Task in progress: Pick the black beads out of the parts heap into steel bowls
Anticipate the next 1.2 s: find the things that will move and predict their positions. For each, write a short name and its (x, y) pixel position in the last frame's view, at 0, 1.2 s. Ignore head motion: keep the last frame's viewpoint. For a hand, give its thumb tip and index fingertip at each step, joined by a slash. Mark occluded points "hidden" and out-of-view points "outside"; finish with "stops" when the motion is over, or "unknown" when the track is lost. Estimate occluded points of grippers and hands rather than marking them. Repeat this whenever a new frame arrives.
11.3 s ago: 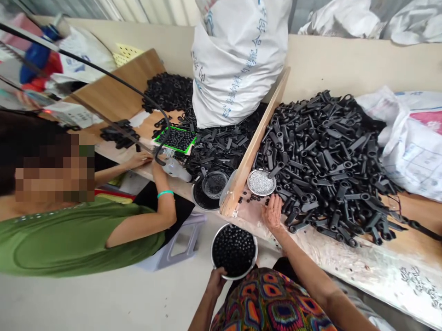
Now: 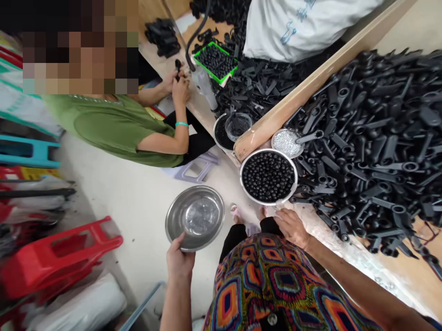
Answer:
right hand: (280, 224)/(273, 218) (282, 219)/(281, 207)

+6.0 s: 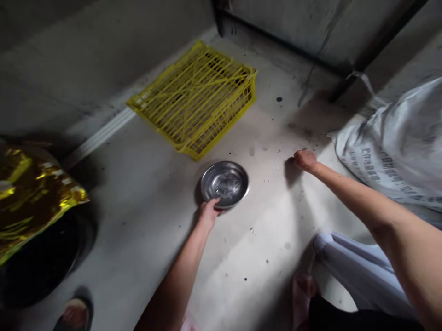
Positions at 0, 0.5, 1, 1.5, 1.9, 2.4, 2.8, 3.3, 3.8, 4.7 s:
empty steel bowl: (224, 185) (236, 177) stops
left hand: (220, 197)/(220, 197) (254, 235)/(253, 219) (250, 229)/(253, 216) (246, 227)/(249, 213) (251, 226)/(257, 213) (255, 228)/(259, 213) (258, 232)/(257, 213) (232, 196)/(236, 185) (224, 239)/(224, 230) (227, 206)/(226, 190)

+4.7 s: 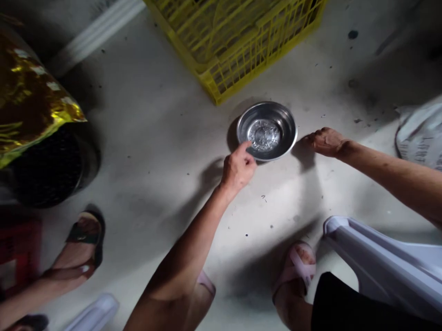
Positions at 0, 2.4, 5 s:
left hand: (249, 165)/(251, 146) (265, 199)/(272, 192) (260, 203)/(267, 195)
right hand: (311, 142)/(310, 143) (375, 226)/(377, 228) (367, 159)/(360, 153)

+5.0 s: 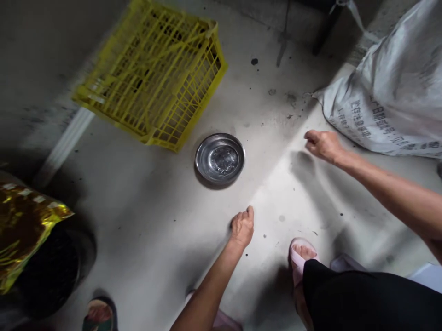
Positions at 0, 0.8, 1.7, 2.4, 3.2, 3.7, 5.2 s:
left hand: (244, 219)/(249, 208) (215, 189)/(216, 180) (229, 205)/(230, 190) (297, 230)/(302, 222) (238, 176)/(238, 165) (211, 206)/(210, 198) (210, 180)/(204, 180)
right hand: (307, 145)/(300, 142) (331, 146)/(331, 145) (333, 147)/(331, 146) (301, 154)/(296, 154) (324, 228)/(324, 230) (321, 231)/(320, 234) (278, 251)/(279, 253)

